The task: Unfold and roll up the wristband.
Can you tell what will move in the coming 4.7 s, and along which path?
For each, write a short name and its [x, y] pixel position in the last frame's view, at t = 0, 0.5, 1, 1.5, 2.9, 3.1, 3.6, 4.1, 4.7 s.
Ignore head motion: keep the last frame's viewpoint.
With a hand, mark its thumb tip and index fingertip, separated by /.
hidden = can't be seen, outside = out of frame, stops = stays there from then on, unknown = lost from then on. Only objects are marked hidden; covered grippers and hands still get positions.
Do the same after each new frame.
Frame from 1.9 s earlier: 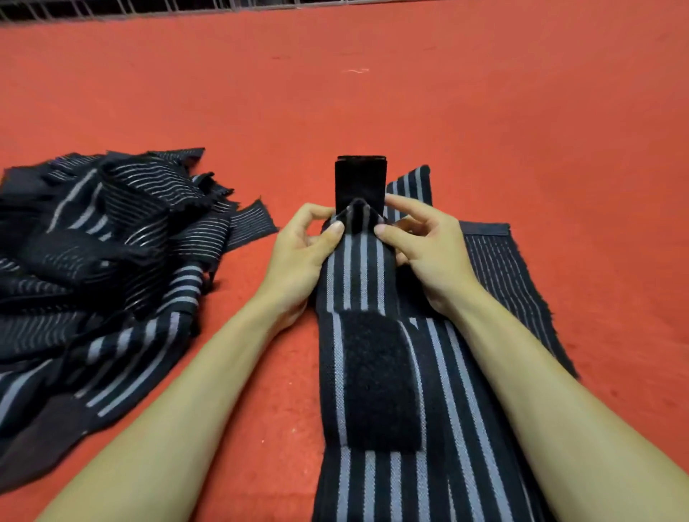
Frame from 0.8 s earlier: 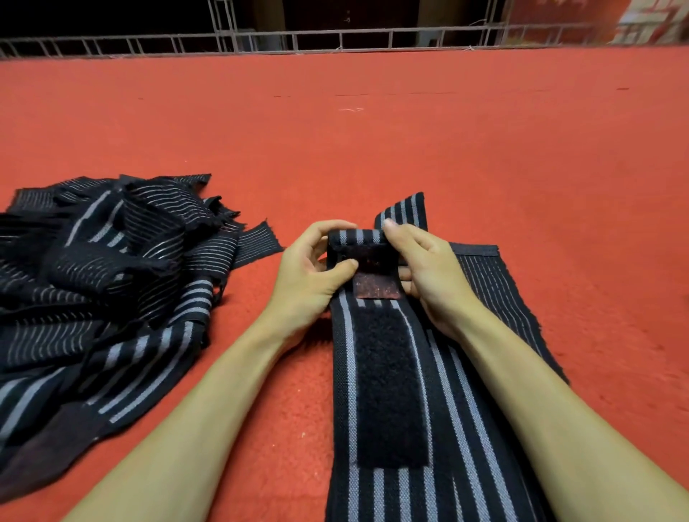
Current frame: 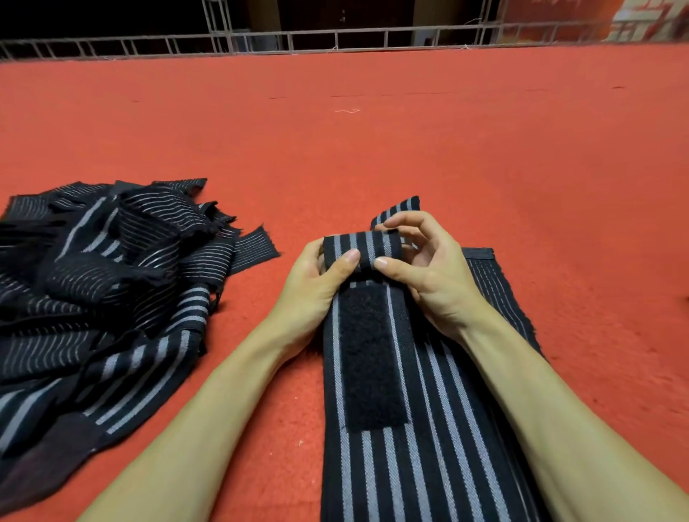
black wristband with wide grey stripes: [368, 350] [373, 351] [376, 339] [368, 334] [371, 321] [372, 319] [375, 306] [370, 297] [365, 275]
left hand: [356, 253]/[350, 244] [361, 270]/[353, 238] [355, 244]/[352, 229] [358, 256]/[347, 230] [364, 254]/[348, 226] [361, 268]/[353, 225] [357, 246]/[353, 213] [357, 250]/[347, 232] [332, 284]/[352, 232]
right hand: [372, 264]/[382, 228] [385, 220]/[375, 248] [375, 257]/[382, 218] [373, 276]/[371, 225] [392, 235]/[394, 197] [406, 207]/[393, 200] [376, 233]/[377, 222] [393, 259]/[385, 206] [385, 224]/[370, 235]

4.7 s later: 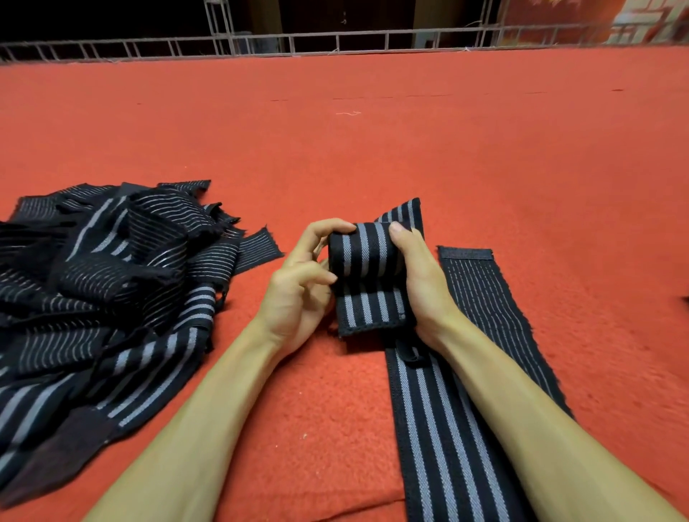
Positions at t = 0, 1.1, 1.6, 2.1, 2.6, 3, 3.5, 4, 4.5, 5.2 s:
black wristband with wide grey stripes: [368, 274] [455, 250] outside outside outside outside stops
black wristband with thin stripes: [102, 278] [102, 278] [102, 278] [102, 278] [102, 278] [102, 278] [119, 282] [144, 302] [284, 250] [532, 298]
left hand: [336, 284]/[355, 233] [455, 244]/[452, 229] outside outside [657, 310]/[657, 300] [336, 297]/[349, 286] [102, 281]/[81, 242] [114, 285]/[110, 282] [280, 203]/[266, 200] [560, 268]/[525, 257]
right hand: [387, 225]/[372, 236] [496, 283]/[487, 218] unknown

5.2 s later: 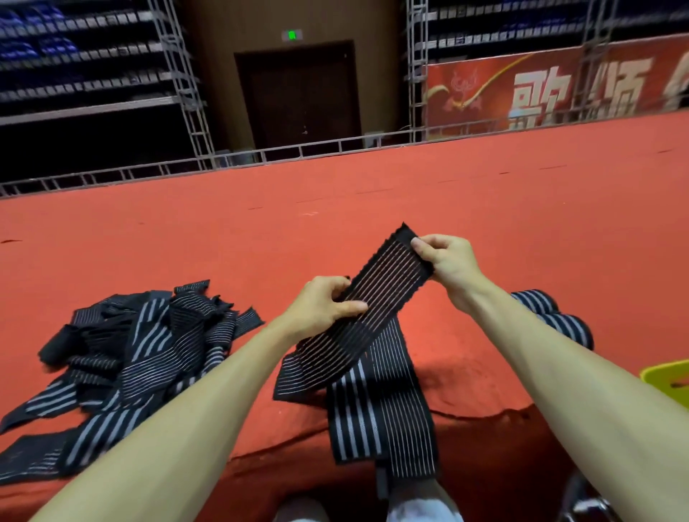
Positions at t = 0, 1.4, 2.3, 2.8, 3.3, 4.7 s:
black wristband with thin stripes: [361, 317] [453, 370] [444, 375] [444, 376] [442, 358] [400, 350]
left hand: [364, 304]/[358, 302] [436, 350]/[421, 356] [398, 352]/[404, 349] [391, 334]/[391, 336] [430, 323]/[412, 303] [369, 304]/[366, 301]
right hand: [410, 243]/[409, 251] [438, 277]/[439, 276] [446, 304]/[435, 302] [426, 300]/[428, 299] [429, 280]/[432, 279] [384, 309]/[388, 305]

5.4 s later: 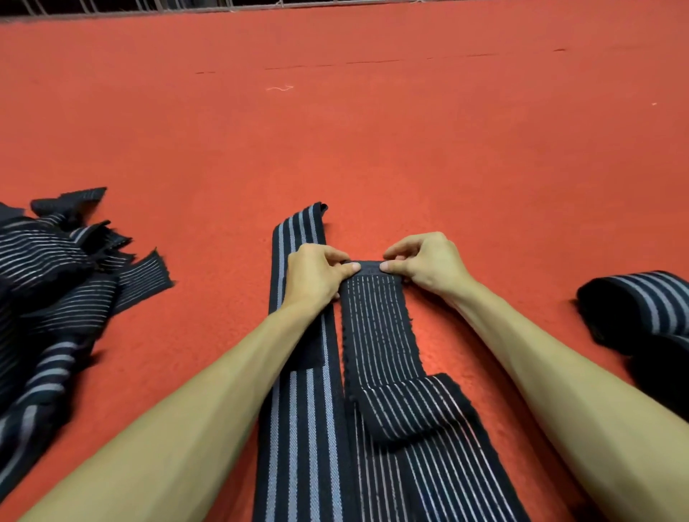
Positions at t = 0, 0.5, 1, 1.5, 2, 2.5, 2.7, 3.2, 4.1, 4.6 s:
black wristband with thin stripes: [393, 371] [399, 395] hidden hidden [250, 486] [269, 445] [264, 448] [269, 438] [265, 430] [266, 426]
left hand: [358, 263]/[351, 258] [362, 242]/[360, 235] [282, 144]/[345, 191] [164, 228]/[194, 242] [244, 282]/[251, 283] [256, 281]/[270, 281] [248, 278]/[264, 289] [258, 292]/[265, 281] stops
right hand: [379, 266]/[383, 257] [392, 244]/[383, 241] [426, 137]/[431, 151] [260, 209]/[267, 235] [282, 276]/[275, 275] [291, 282]/[284, 281] [286, 289]/[280, 285] [282, 290]/[280, 276] [287, 289]/[283, 272] [281, 308]/[277, 275]

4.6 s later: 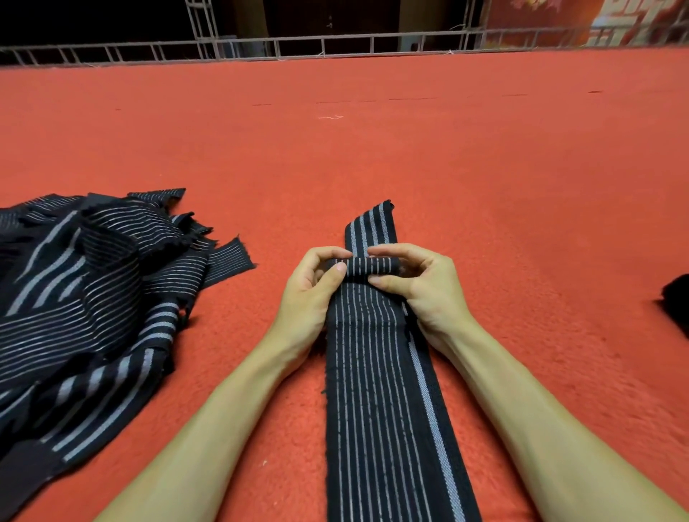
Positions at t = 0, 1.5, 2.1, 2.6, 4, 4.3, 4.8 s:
black wristband with thin stripes: [375, 377] [379, 365] [387, 376] [379, 354] [360, 315] [355, 307] [360, 304]
left hand: [344, 265]/[353, 256] [348, 268]/[354, 250] [354, 262]/[361, 246] [346, 260]/[351, 248] [349, 267]/[354, 255] [347, 286]/[355, 257] [335, 253]/[349, 251]
right hand: [367, 285]/[368, 251] [374, 272]/[372, 244] [374, 255]/[371, 257] [374, 277]/[384, 248] [375, 260]/[363, 238] [369, 240]/[358, 269] [365, 276]/[365, 256]

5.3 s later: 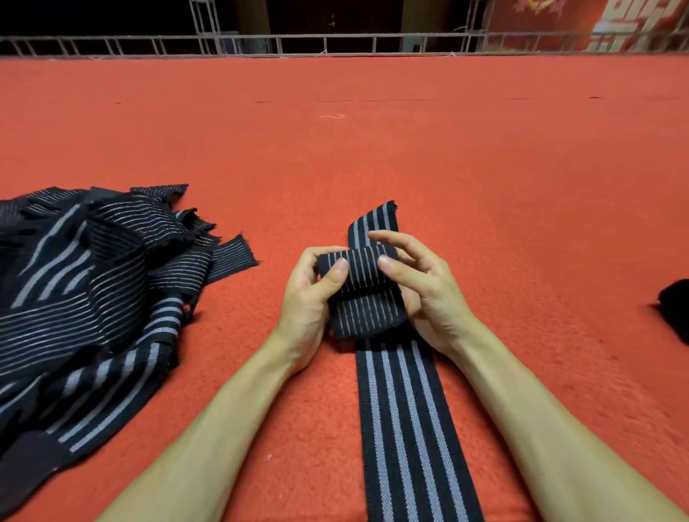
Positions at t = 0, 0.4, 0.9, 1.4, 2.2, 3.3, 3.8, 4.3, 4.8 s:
black wristband with thin stripes: [362, 286] [374, 278] [375, 267] [491, 300] outside outside hidden hidden hidden
black wristband with thin stripes: [80, 314] [80, 314] [80, 314] [80, 314] [80, 314] [80, 314] [80, 314] [107, 291] [145, 289]
left hand: [348, 262]/[349, 253] [364, 298]/[360, 252] [359, 270]/[348, 240] [431, 302]/[428, 270] [639, 260]/[619, 242] [311, 267]/[321, 251] [66, 337]/[69, 301] [99, 308]/[103, 290] [147, 283]/[152, 252]
right hand: [376, 265]/[367, 241] [373, 261]/[377, 250] [375, 283]/[386, 242] [477, 306]/[470, 270] outside [448, 268]/[451, 271] [194, 310]/[216, 292] [172, 324]/[184, 309] [163, 229]/[171, 284]

